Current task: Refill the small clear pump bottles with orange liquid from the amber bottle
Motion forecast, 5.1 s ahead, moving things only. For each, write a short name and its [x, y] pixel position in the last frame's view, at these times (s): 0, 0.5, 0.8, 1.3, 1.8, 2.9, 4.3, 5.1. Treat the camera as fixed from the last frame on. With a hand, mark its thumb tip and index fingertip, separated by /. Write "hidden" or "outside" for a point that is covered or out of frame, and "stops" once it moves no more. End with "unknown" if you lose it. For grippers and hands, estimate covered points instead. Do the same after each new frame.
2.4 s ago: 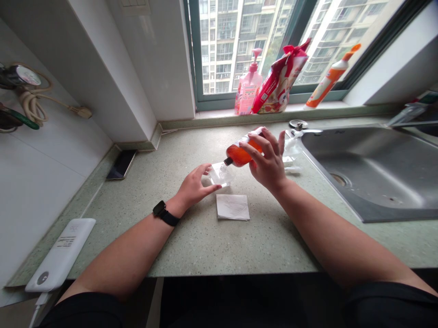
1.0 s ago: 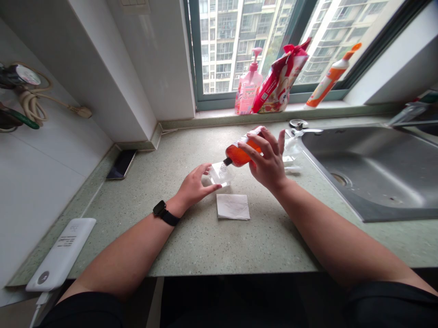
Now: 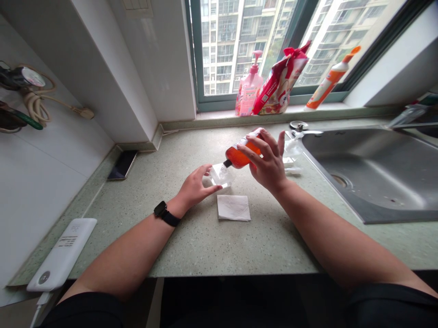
amber bottle: [243, 152] [242, 152] [242, 152] [241, 153] [241, 152] [240, 152] [235, 151] [230, 152]
right hand: [251, 156]/[236, 145] [251, 156]/[237, 146] [252, 156]/[236, 146] [251, 155]/[234, 147] [250, 154]/[232, 148] [251, 154]/[228, 149] [245, 153]/[221, 154] [236, 155]/[213, 158]

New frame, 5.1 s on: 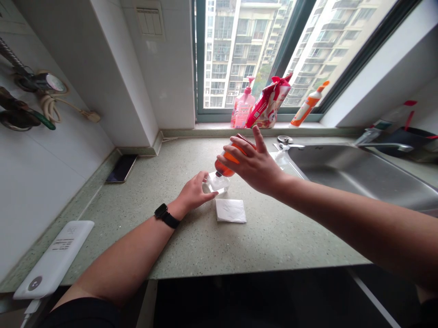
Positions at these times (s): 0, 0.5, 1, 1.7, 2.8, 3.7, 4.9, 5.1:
amber bottle: [231, 159] [231, 159] [233, 163] [235, 165] [227, 182] [244, 164] stops
small clear square bottle: [217, 183] [217, 183] [214, 181] [209, 177] [209, 171] [203, 172] stops
left hand: [217, 194]/[211, 180] [217, 194]/[210, 180] [213, 192]/[209, 177] [208, 187]/[202, 169] [221, 194]/[217, 173] [205, 178]/[194, 163] stops
right hand: [235, 162]/[215, 163] [236, 161]/[217, 161] [243, 166]/[223, 156] [235, 174]/[237, 155] [219, 199]/[221, 172] [247, 163]/[257, 150] [239, 203]/[236, 203] [238, 206]/[237, 207]

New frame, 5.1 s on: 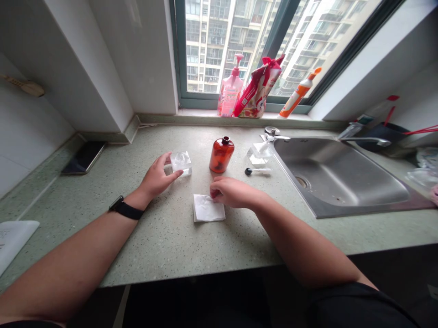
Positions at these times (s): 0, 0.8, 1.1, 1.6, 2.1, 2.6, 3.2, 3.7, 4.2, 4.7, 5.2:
small clear square bottle: [181, 164] [184, 167] [193, 175] [190, 179] [192, 171] [175, 160] [183, 166] [184, 168] [186, 168] [189, 169] [191, 172]
folded white tissue: [209, 208] [210, 153] [200, 164] [193, 174] [201, 163] [197, 181] [198, 196] stops
white pump head with tube: [263, 170] [263, 170] [263, 170] [263, 170] [263, 170] [263, 170] [263, 171] [264, 171] [256, 157] [224, 162] [213, 163]
left hand: [183, 171]/[173, 154] [188, 178]/[178, 159] [196, 187]/[188, 164] [198, 189]/[189, 168] [195, 185]/[185, 162] [180, 169]/[165, 154] [186, 175]/[174, 161] [187, 176]/[175, 162] [188, 177]/[177, 162] [191, 181]/[181, 161] [194, 184]/[186, 163]
right hand: [216, 201]/[215, 201] [217, 164]/[211, 160] [212, 171]/[202, 167] [206, 179]/[195, 177] [208, 172]/[201, 171] [204, 179]/[200, 180] [247, 148]/[247, 157] [268, 177]/[263, 169] [257, 165]/[254, 158] [222, 166]/[224, 160] [212, 168]/[212, 158]

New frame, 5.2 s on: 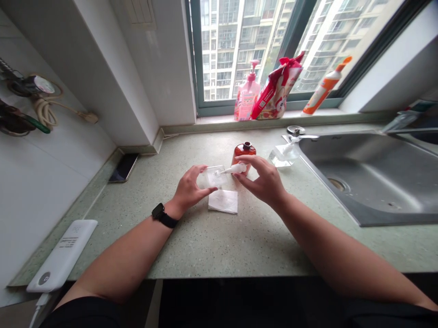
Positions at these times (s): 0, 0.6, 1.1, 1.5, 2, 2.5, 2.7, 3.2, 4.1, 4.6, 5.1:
small clear square bottle: [214, 178] [213, 178] [214, 178] [215, 176] [215, 176] [216, 178] [215, 176] [216, 178] [219, 185] [219, 184] [279, 158]
white pump head with tube: [237, 169] [227, 173] [228, 176] [232, 176] [232, 177] [233, 178] [232, 177] [233, 179] [234, 183] [238, 180] [301, 140]
left hand: [218, 189]/[209, 170] [219, 190]/[209, 169] [219, 190]/[210, 170] [219, 189]/[208, 168] [218, 188]/[207, 168] [219, 190]/[209, 169] [218, 188]/[207, 167] [218, 191]/[211, 170] [223, 196]/[217, 175] [226, 196]/[216, 176] [216, 188]/[211, 167]
right hand: [235, 174]/[235, 164] [220, 178]/[222, 161] [224, 182]/[224, 161] [233, 182]/[234, 159] [235, 179]/[236, 159] [232, 184]/[230, 162] [234, 180]/[236, 158] [229, 187]/[231, 159] [224, 187]/[223, 179] [222, 185]/[227, 180] [290, 150]/[289, 142]

